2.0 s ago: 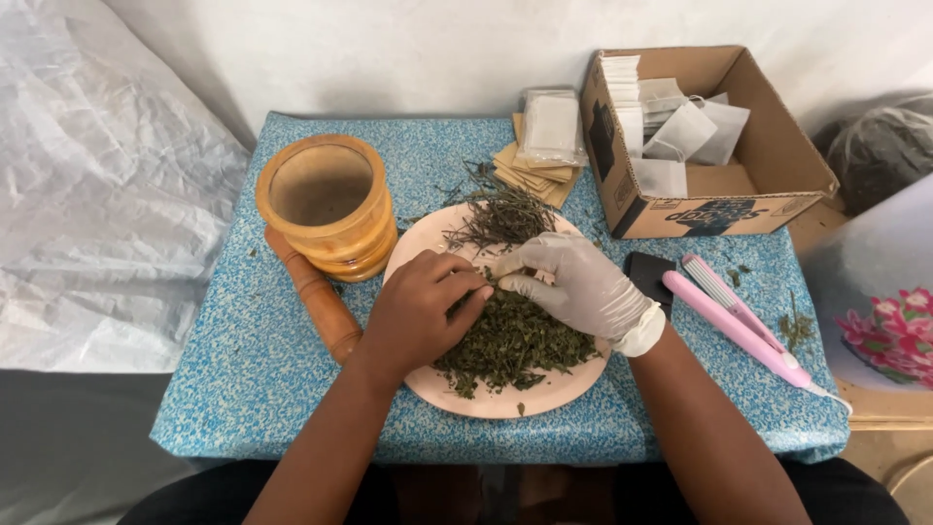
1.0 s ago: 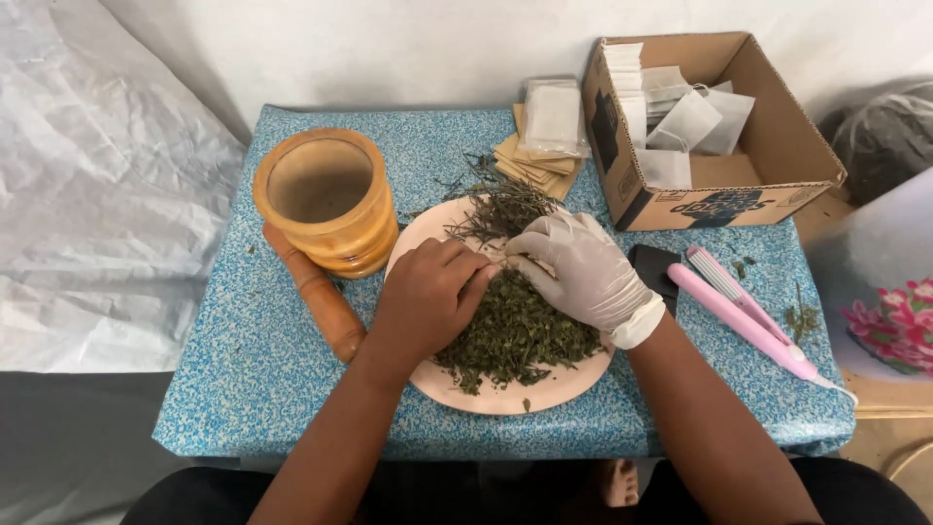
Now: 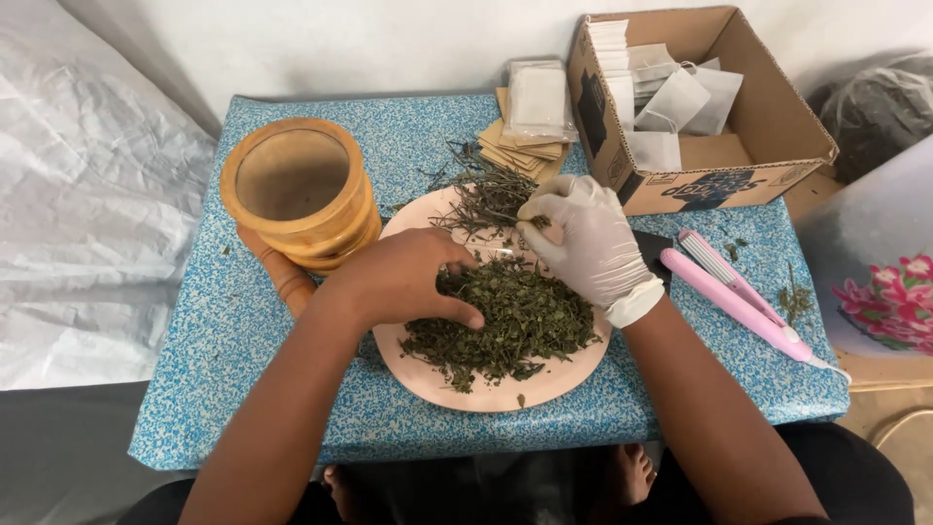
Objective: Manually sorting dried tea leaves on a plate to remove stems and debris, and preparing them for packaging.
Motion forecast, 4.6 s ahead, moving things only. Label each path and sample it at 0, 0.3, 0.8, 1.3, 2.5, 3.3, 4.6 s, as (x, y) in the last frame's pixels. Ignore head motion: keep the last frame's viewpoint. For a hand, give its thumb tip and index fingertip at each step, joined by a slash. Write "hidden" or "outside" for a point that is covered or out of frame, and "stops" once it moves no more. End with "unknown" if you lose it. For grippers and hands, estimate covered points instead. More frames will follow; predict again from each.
thin dried tea stem: hidden hidden hidden (473, 296) (489, 283) (502, 246) (459, 187)
left hand: (485, 320)/(469, 269) (480, 327)/(466, 275) (461, 328)/(464, 295) (465, 303)/(463, 294) (474, 277)/(476, 285) (481, 248)/(481, 256) (456, 316)/(448, 306)
right hand: (521, 222)/(520, 218) (510, 246)/(506, 235) (496, 321)/(476, 286) (500, 298)/(489, 298) (506, 299)/(498, 292) (507, 251)/(501, 244) (462, 200)/(463, 189)

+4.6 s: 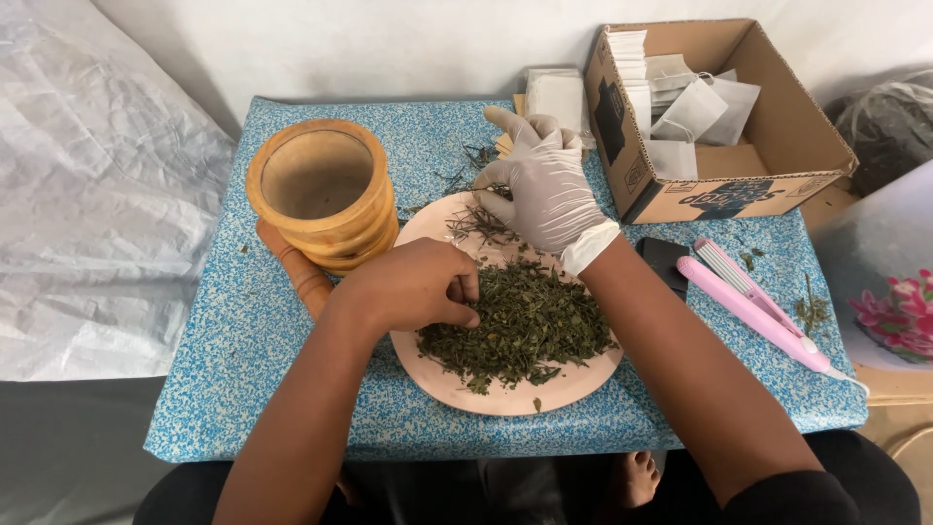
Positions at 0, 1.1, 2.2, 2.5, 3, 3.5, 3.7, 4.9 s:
thin dried tea stem: hidden hidden (511, 275) (507, 265) (496, 250) (497, 234) (506, 227) hidden
left hand: (475, 318)/(466, 309) (484, 306)/(468, 305) (501, 270)/(501, 282) (492, 254)/(494, 272) (477, 240)/(480, 257) (474, 232)/(480, 239) (468, 224)/(472, 212) (463, 306)/(466, 282)
right hand: (481, 204)/(482, 192) (496, 298)/(482, 295) (520, 284)/(515, 274) (517, 280)/(508, 269) (515, 259)/(504, 250) (511, 235)/(512, 229) (520, 228)/(526, 223) (525, 244)/(527, 230)

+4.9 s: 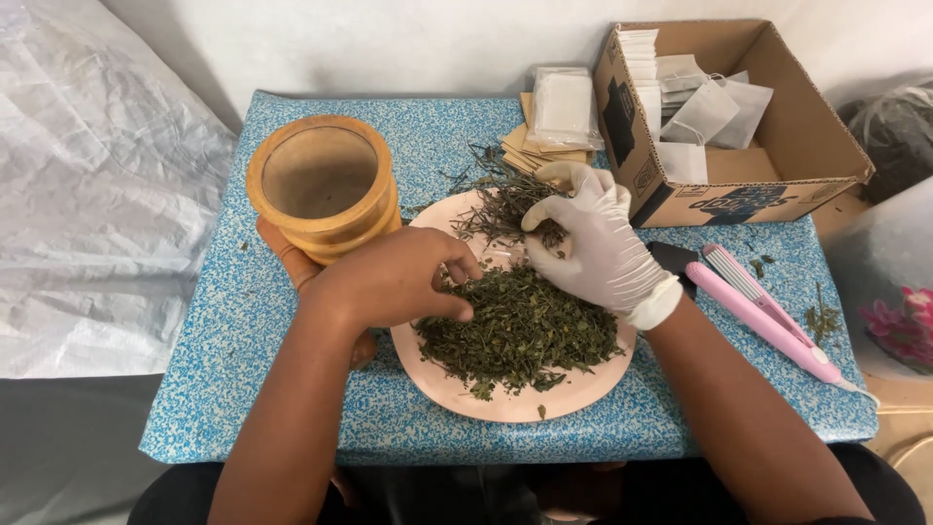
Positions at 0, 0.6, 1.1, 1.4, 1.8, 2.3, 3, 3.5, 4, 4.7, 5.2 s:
left hand: (467, 309)/(470, 284) (474, 396)/(489, 263) (487, 355)/(493, 284) (483, 329)/(494, 276) (515, 349)/(504, 275) (511, 301)/(503, 277) (515, 328)/(510, 269) (531, 320)/(549, 221) (535, 311)/(560, 226) (529, 291)/(547, 205) (523, 280)/(523, 244)
right hand: (531, 245)/(533, 231) (579, 366)/(515, 266) (554, 327)/(504, 274) (561, 313)/(518, 265) (566, 316)/(514, 253) (533, 322)/(518, 278) (542, 328)/(519, 278) (544, 320)/(513, 286) (541, 309)/(514, 300) (514, 260)/(496, 266) (555, 193)/(556, 187)

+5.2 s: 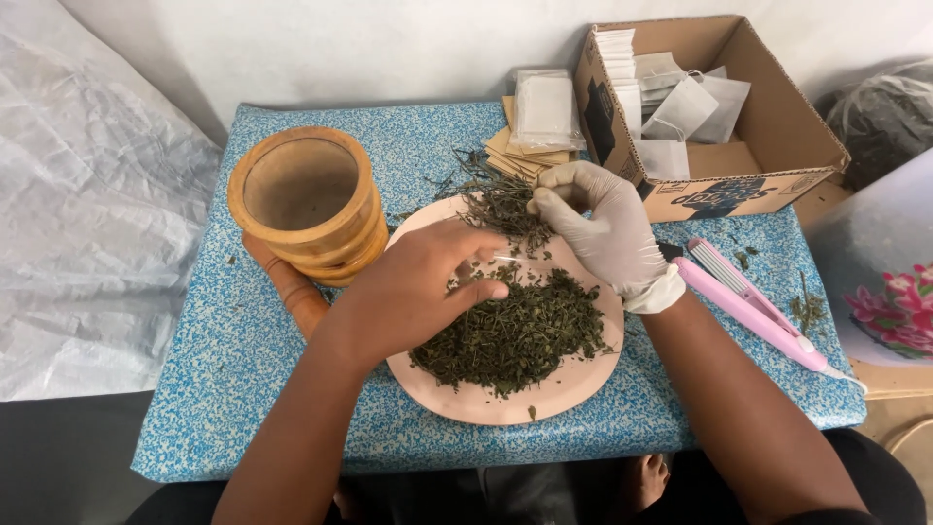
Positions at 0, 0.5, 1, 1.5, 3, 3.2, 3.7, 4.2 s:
thin dried tea stem: (525, 178) (531, 180) (550, 202) hidden hidden hidden hidden hidden
thin dried tea stem: hidden hidden hidden hidden (488, 288) (494, 281) (505, 269) (507, 274)
left hand: (506, 284)/(507, 247) (487, 325)/(486, 313) (482, 381)/(485, 290) (480, 359)/(487, 295) (491, 340)/(489, 240) (492, 341)/(492, 242) (495, 322)/(490, 270) (503, 284)/(498, 285)
right hand: (538, 195)/(539, 190) (547, 195)/(545, 179) (556, 216)/(556, 197) (559, 228)/(558, 210) (493, 294)/(486, 287) (499, 288)/(493, 282) (511, 276)/(509, 271) (517, 278)/(513, 273)

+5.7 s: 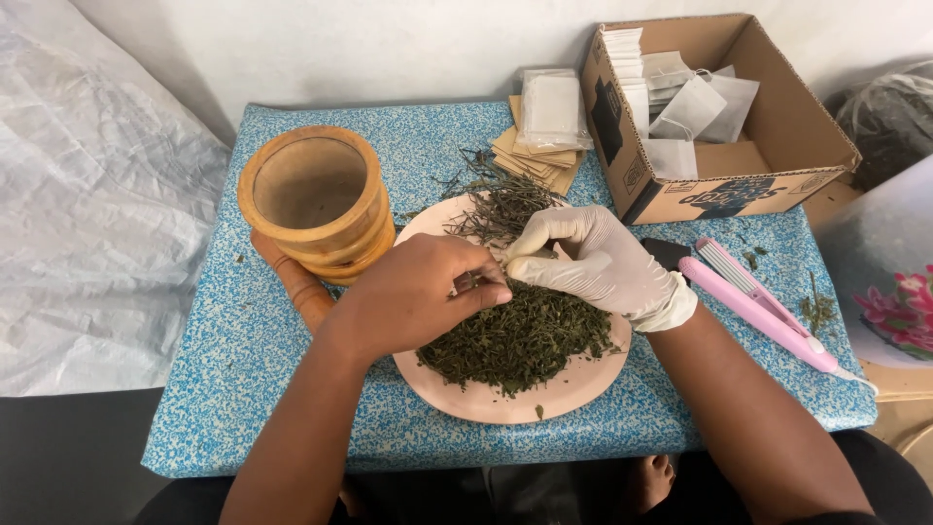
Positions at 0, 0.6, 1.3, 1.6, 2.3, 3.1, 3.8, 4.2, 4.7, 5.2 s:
thin dried tea stem: (503, 268) (492, 233) (492, 239) hidden hidden hidden hidden hidden hidden hidden
thin dried tea stem: hidden hidden hidden hidden hidden hidden (503, 267) (510, 242) (488, 218) hidden
left hand: (504, 290)/(499, 291) (472, 231)/(477, 242) (473, 252)/(472, 258) (477, 278)/(475, 287) (490, 283)/(484, 294) (494, 301)/(491, 302) (488, 263)/(497, 274) (485, 263)/(486, 273) (490, 337)/(478, 310) (486, 319)/(476, 315)
right hand: (506, 267)/(502, 263) (497, 239)/(500, 228) (502, 231)/(510, 235) (507, 248)/(513, 237) (522, 311)/(501, 295) (530, 283)/(525, 287) (526, 309)/(513, 288) (514, 252)/(514, 244) (496, 226)/(500, 213) (498, 224)/(501, 213)

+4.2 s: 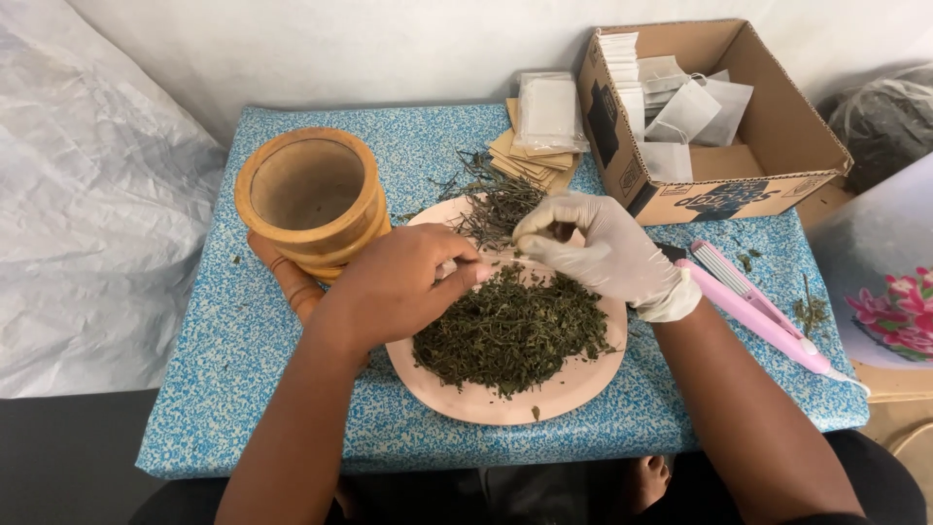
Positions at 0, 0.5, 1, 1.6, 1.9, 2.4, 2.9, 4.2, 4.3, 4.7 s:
thin dried tea stem: (507, 244) (485, 219) hidden hidden hidden hidden hidden hidden hidden hidden
thin dried tea stem: hidden hidden hidden hidden hidden hidden hidden (489, 258) (489, 250) (482, 216)
left hand: (483, 264)/(483, 274) (487, 338)/(476, 311) (484, 320)/(473, 316) (488, 314)/(473, 317) (467, 354)/(475, 297) (464, 344)/(483, 288) (467, 338)/(482, 284) (483, 257)/(481, 265) (481, 248)/(477, 261) (471, 219)/(465, 227)
right hand: (512, 253)/(511, 245) (493, 227)/(498, 214) (496, 226)/(498, 214) (526, 317)/(513, 286) (539, 348)/(515, 293) (569, 360)/(520, 284) (549, 355)/(520, 336) (531, 322)/(524, 306) (530, 319)/(523, 309) (535, 311)/(521, 302)

